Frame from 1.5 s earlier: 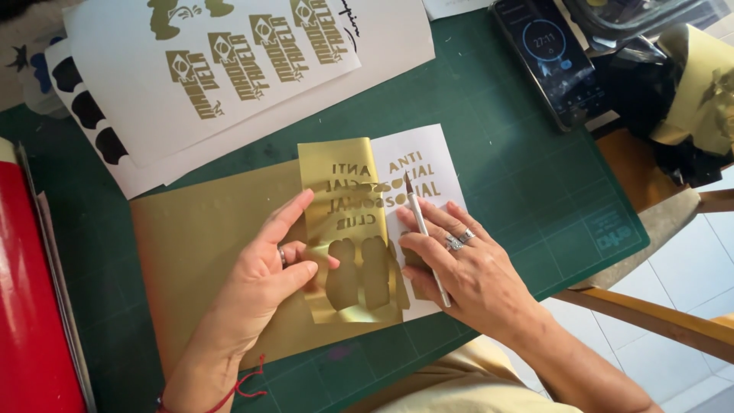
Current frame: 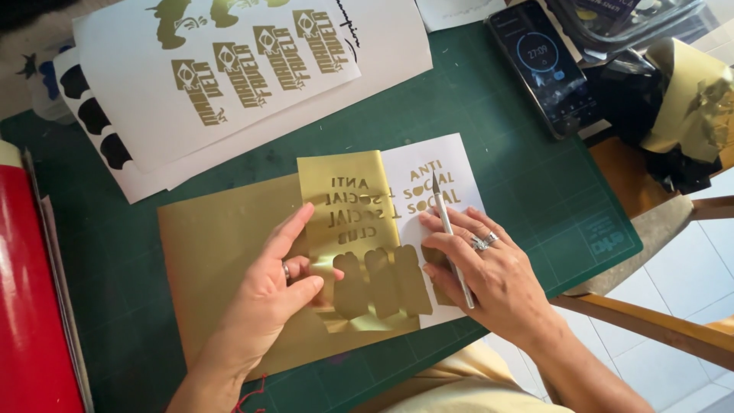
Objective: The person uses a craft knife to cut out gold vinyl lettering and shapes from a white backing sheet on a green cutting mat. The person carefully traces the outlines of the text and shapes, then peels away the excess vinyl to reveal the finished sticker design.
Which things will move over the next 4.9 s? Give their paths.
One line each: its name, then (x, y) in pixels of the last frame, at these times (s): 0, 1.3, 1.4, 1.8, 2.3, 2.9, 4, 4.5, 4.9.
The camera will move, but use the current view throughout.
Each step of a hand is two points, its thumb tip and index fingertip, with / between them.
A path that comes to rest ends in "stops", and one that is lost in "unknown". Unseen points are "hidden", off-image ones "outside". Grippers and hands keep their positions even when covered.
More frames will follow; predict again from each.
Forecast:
silver craft knife: (452, 243) (457, 238) (457, 238) (457, 238) (457, 236) (457, 235) (465, 233) stops
gold vinyl sheet with cut lettering on white backing: (347, 239) (334, 243) (334, 243) (332, 243) (329, 243) (323, 243) (318, 249) stops
left hand: (319, 279)/(310, 207) (301, 291)/(287, 217) (298, 293)/(285, 218) (289, 288)/(281, 214) (282, 287)/(278, 214) (264, 286)/(263, 214) (261, 296)/(256, 221) (259, 281)/(255, 219) (270, 281)/(251, 217)
right hand: (429, 267)/(430, 248) (429, 266)/(434, 239) stops

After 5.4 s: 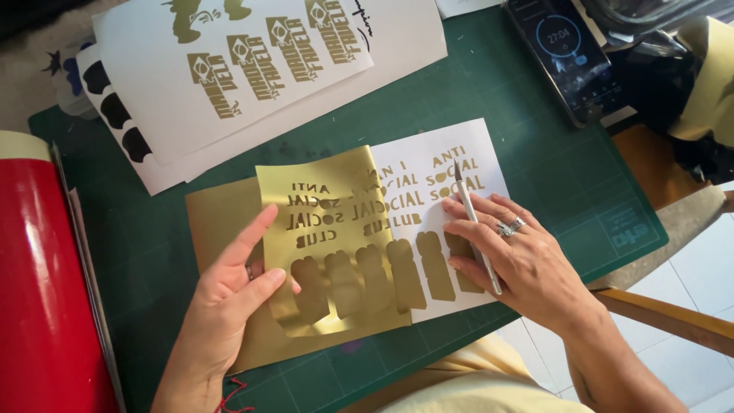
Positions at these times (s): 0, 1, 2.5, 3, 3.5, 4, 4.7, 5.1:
silver craft knife: (476, 227) (475, 229) (464, 245) (434, 256) (431, 252) (429, 249) (423, 243) (423, 237)
gold vinyl sheet with cut lettering on white backing: (327, 241) (324, 240) (337, 239) (341, 241) stops
left hand: (282, 273)/(275, 209) (271, 272)/(263, 205) (295, 279)/(280, 203) (300, 280)/(288, 206) (311, 279)/(298, 202) (313, 279)/(298, 202) (303, 280)/(288, 203) (304, 279)/(288, 204)
right hand: (453, 264)/(449, 229) (453, 267)/(446, 230) (445, 274)/(437, 236) (425, 274)/(417, 245) (423, 269)/(416, 242) (422, 269)/(416, 239) (422, 267)/(416, 235) (428, 265)/(418, 237)

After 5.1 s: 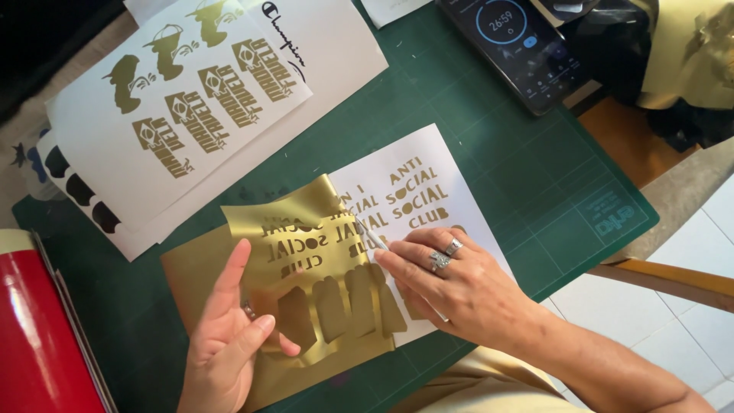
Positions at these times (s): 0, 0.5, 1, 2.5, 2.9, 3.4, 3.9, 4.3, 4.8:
silver craft knife: (388, 252) (390, 252) (389, 251) (378, 247) (374, 243) stops
gold vinyl sheet with cut lettering on white backing: (310, 270) (310, 268) (303, 269) (297, 271) (299, 269) (299, 269) (301, 267) (300, 267) (295, 266)
left hand: (272, 315)/(248, 243) (270, 314)/(247, 240) (263, 318)/(239, 244) (250, 322)/(226, 248) (251, 319)/(230, 246) (253, 320)/(231, 248) (256, 317)/(233, 246) (255, 316)/(233, 245) (248, 322)/(225, 251)

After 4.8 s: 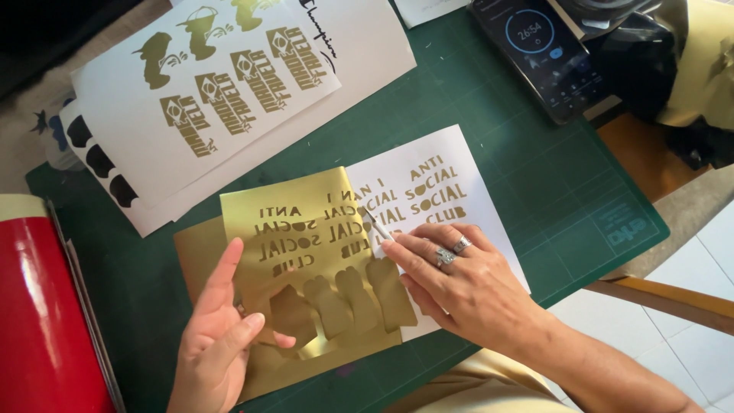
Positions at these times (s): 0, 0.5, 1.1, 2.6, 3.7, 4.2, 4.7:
silver craft knife: (388, 240) (388, 236) (388, 237) (384, 235) (445, 168) (439, 174) (440, 172)
gold vinyl sheet with cut lettering on white backing: (310, 260) (305, 261) (301, 265) (306, 266) (294, 270) stops
left hand: (261, 313)/(241, 240) (252, 319)/(234, 246) (247, 320)/(231, 251) (247, 323)/(231, 253) (242, 325)/(228, 253) stops
right hand: (405, 279)/(388, 246) (403, 275)/(387, 243) (403, 277)/(386, 243) (402, 270)/(386, 240) (393, 162)/(402, 186) stops

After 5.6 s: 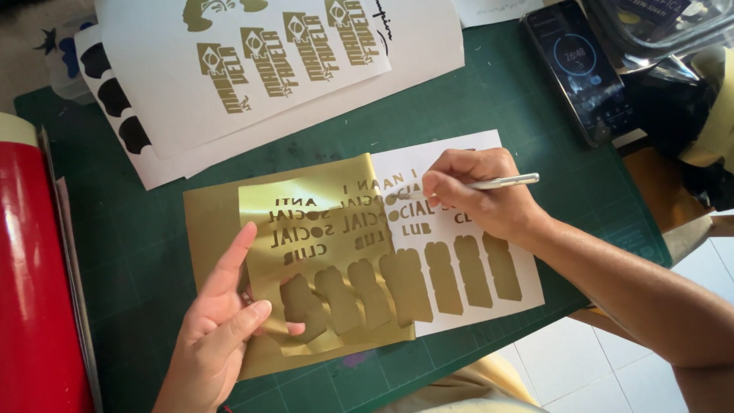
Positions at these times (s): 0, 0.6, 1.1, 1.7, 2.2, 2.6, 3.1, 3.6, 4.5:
silver craft knife: (470, 187) (465, 185) (463, 185) (463, 185) (486, 169) (484, 181) (483, 184) (475, 186) (472, 189)
left hand: (265, 300)/(255, 226) (267, 302)/(255, 225) (267, 302)/(255, 225) (267, 300)/(256, 226) (267, 301)/(255, 226) (265, 300)/(254, 226) (268, 299)/(258, 225) (261, 275)/(250, 221) (268, 259)/(266, 205)
right hand: (428, 177)/(429, 198) (424, 176)/(425, 187) (423, 177)/(424, 186) (424, 176)/(425, 189) (457, 151)/(449, 167) (450, 163)/(444, 181) (444, 168)/(441, 184) (442, 178)/(432, 174) (441, 179)/(428, 178)

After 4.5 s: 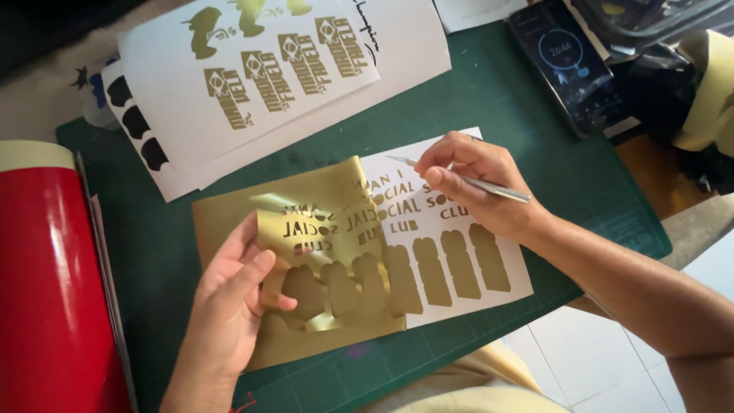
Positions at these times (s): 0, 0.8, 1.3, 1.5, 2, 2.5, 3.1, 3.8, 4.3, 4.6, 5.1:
silver craft knife: (462, 180) (465, 177) (472, 189) (466, 186) (464, 185) (470, 187) (466, 196) (461, 202) (460, 201) (463, 199) (465, 194)
gold vinyl sheet with cut lettering on white backing: (326, 250) (328, 250) (326, 256) (326, 256) (338, 249) (342, 242) (339, 248) (344, 245) (343, 243) (342, 243) (334, 245)
left hand: (269, 256)/(270, 207) (283, 264)/(294, 229) (294, 248)/(299, 264) (294, 242)/(315, 234) (310, 235)/(322, 221) (316, 226)/(330, 216) (312, 224)/(324, 200) (313, 212)/(338, 199) (310, 215)/(332, 206) (308, 219)/(331, 203) (298, 228)/(327, 208)
right hand: (430, 173)/(420, 172) (435, 178)/(424, 167) (431, 189)/(419, 180) (430, 186)/(417, 181) (432, 185)/(418, 183) (434, 181)/(423, 185) (440, 189)/(424, 196) (444, 195)/(430, 201) (444, 192)/(431, 201) (439, 190)/(426, 198) (438, 187)/(424, 194)

